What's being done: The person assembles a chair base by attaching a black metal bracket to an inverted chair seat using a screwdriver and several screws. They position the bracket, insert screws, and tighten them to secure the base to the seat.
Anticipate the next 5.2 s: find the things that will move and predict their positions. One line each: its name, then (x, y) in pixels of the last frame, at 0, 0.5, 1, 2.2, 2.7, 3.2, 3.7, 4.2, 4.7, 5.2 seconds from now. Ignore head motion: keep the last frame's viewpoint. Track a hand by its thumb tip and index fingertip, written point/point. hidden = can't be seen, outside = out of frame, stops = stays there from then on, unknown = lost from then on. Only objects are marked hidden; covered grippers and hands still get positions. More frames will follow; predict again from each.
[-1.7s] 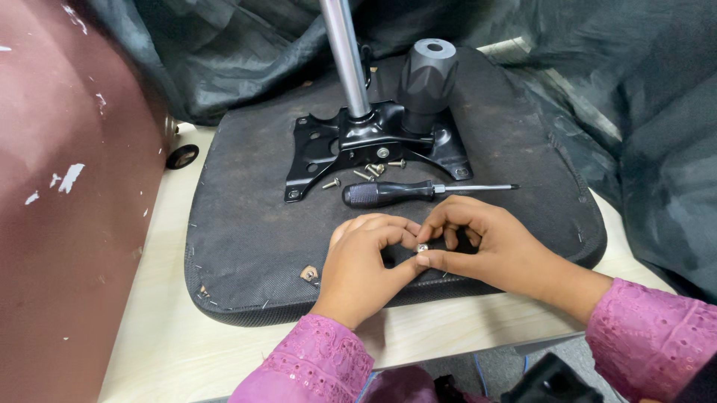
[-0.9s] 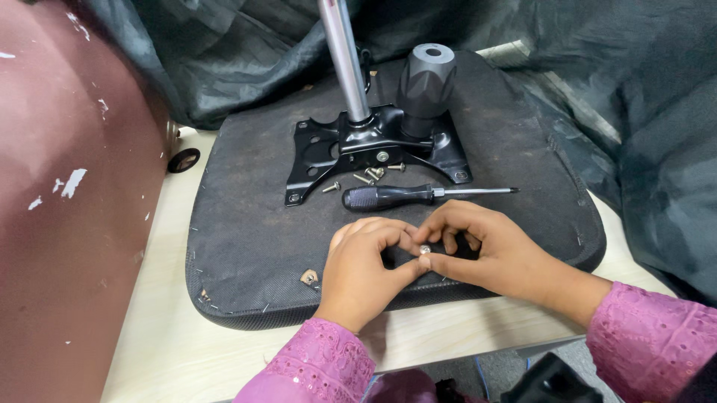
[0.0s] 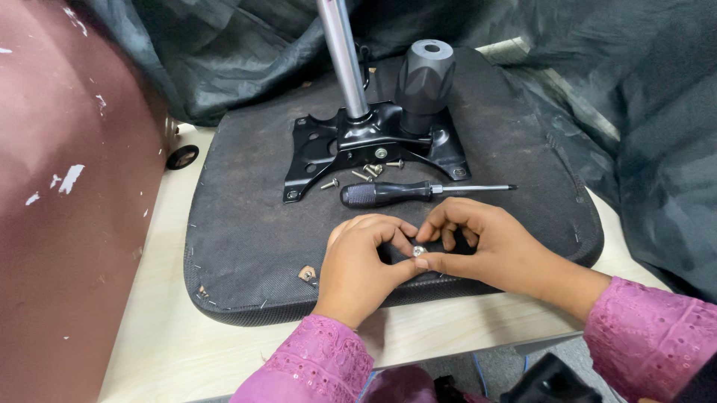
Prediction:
small silver screw: (419, 252) (420, 250) (422, 249) (423, 248) (423, 250) (423, 247) (421, 254) (419, 254) (397, 223) (372, 208)
left hand: (425, 261)/(406, 256) (427, 262)/(408, 256) (429, 264)/(411, 246) (427, 263)/(410, 257) (428, 266)/(412, 247) (431, 262)/(416, 246) (434, 271)/(409, 250) (428, 266)/(408, 251) (404, 227)/(401, 243) (386, 204)/(377, 225)
right hand: (425, 266)/(426, 243) (425, 261)/(423, 249) (430, 262)/(425, 248) (426, 260)/(422, 246) (427, 261)/(426, 249) (434, 251)/(422, 243) (429, 261)/(423, 250) (427, 259)/(424, 250) (440, 226)/(431, 203) (429, 212)/(425, 181)

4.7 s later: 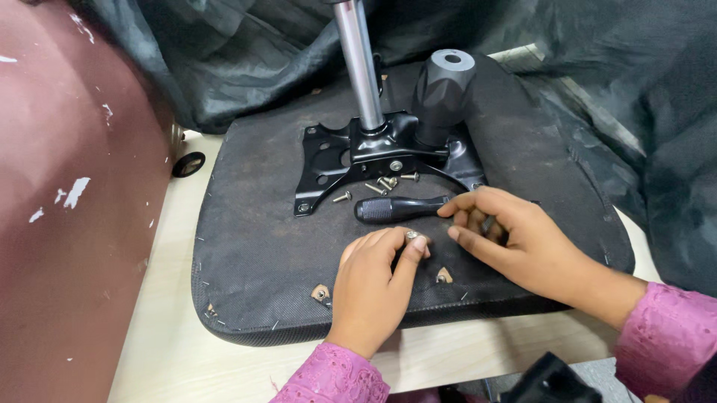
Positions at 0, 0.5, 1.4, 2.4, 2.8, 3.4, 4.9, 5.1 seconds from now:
small silver screw: (412, 236) (387, 220) hidden hidden hidden hidden (351, 190) (351, 190)
black-handled screwdriver: (426, 207) (426, 204) (433, 201) (459, 156) (519, 102) (468, 121) stops
left hand: (420, 241)/(415, 256) (401, 216)/(390, 237) (365, 203)/(369, 178) (393, 211)/(387, 171) (409, 204)/(378, 177) (407, 203)/(386, 178) (316, 206)/(308, 205) (319, 206)/(308, 207)
right hand: (455, 239)/(446, 215) (444, 225)/(440, 193) (458, 218)/(447, 187) (482, 181)/(479, 159) (514, 126)/(512, 108) (463, 198)/(453, 160) (448, 188)/(430, 169) (444, 194)/(430, 165)

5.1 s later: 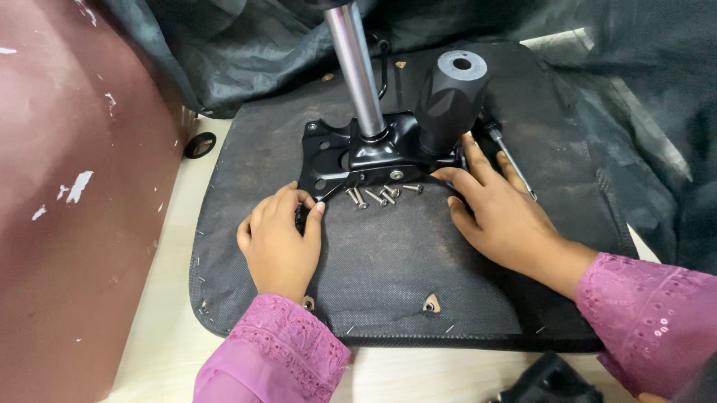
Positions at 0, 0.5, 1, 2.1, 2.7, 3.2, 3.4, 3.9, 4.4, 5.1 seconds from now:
left hand: (319, 208)/(307, 209) (316, 208)/(303, 211) (316, 208)/(302, 209) (308, 223)/(293, 210) (321, 216)/(293, 194) (320, 218)/(290, 188) (318, 215)/(293, 186) (315, 213)/(276, 182) (317, 214)/(273, 187) (322, 218)/(292, 186)
right hand: (453, 203)/(439, 170) (456, 201)/(439, 173) (456, 197)/(437, 171) (477, 193)/(500, 175) (483, 203)/(505, 179) (479, 196)/(514, 164) (479, 196)/(493, 183) (480, 203)/(500, 175) (477, 205)/(501, 171) (479, 200)/(488, 189)

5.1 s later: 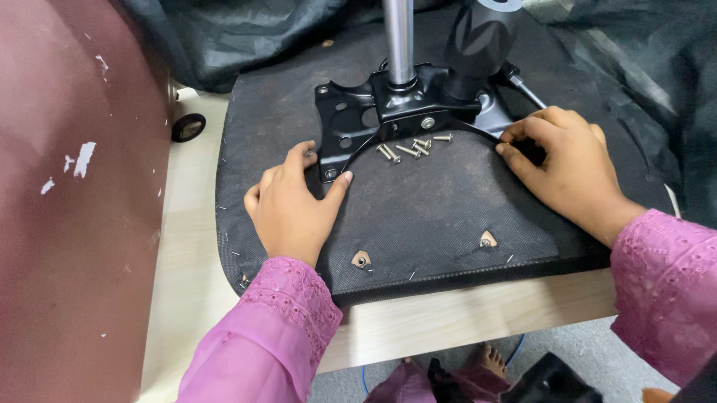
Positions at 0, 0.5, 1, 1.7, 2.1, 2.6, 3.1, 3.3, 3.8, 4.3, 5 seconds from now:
small silver screw: (383, 152) (383, 152) hidden hidden hidden hidden hidden hidden hidden (332, 178) (333, 178)
black-handled screwdriver: (506, 72) (506, 72) (506, 72) (518, 85) (523, 96) (471, 112) (408, 75) (398, 68) (367, 76) (341, 67) (329, 68)
left hand: (346, 180)/(312, 148) (342, 178)/(317, 154) (384, 180)/(383, 147) (390, 171)/(381, 158) (387, 180)/(378, 158) (381, 172)/(371, 162) (350, 172)/(349, 160) (330, 176)/(333, 164) (332, 178)/(337, 163) (334, 179)/(329, 171) (336, 180)/(330, 172)
right hand: (502, 152)/(509, 141) (503, 149)/(507, 140) (520, 126)/(518, 121) (511, 140)/(501, 110) (527, 115)/(522, 101) (484, 103)/(443, 121) (407, 92)/(412, 59) (398, 85)/(411, 44) (368, 95)/(386, 38) (344, 83)/(359, 11) (334, 84)/(345, 5)

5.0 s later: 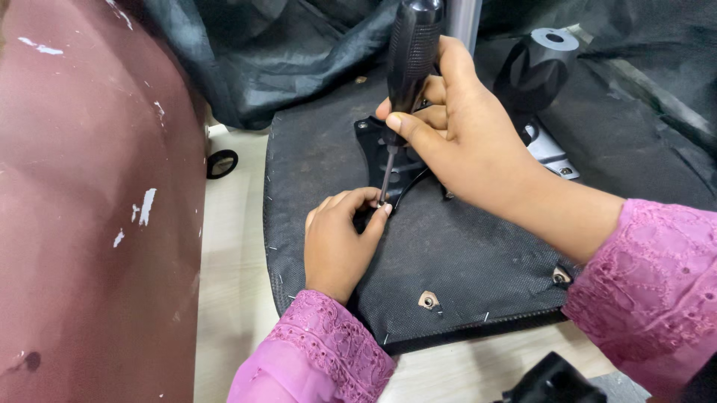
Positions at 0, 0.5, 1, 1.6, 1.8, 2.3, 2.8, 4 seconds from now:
black-handled screwdriver: (401, 107) (419, 100) (384, 108) (369, 114) (368, 114) (413, 115) (379, 107) (365, 111)
right hand: (397, 120)/(410, 46) (409, 96)/(436, 49) (380, 127)/(390, 56) (373, 144)/(358, 112) (373, 148)/(376, 119) (375, 152)/(386, 110) (362, 133)/(379, 98) (359, 130)/(358, 103)

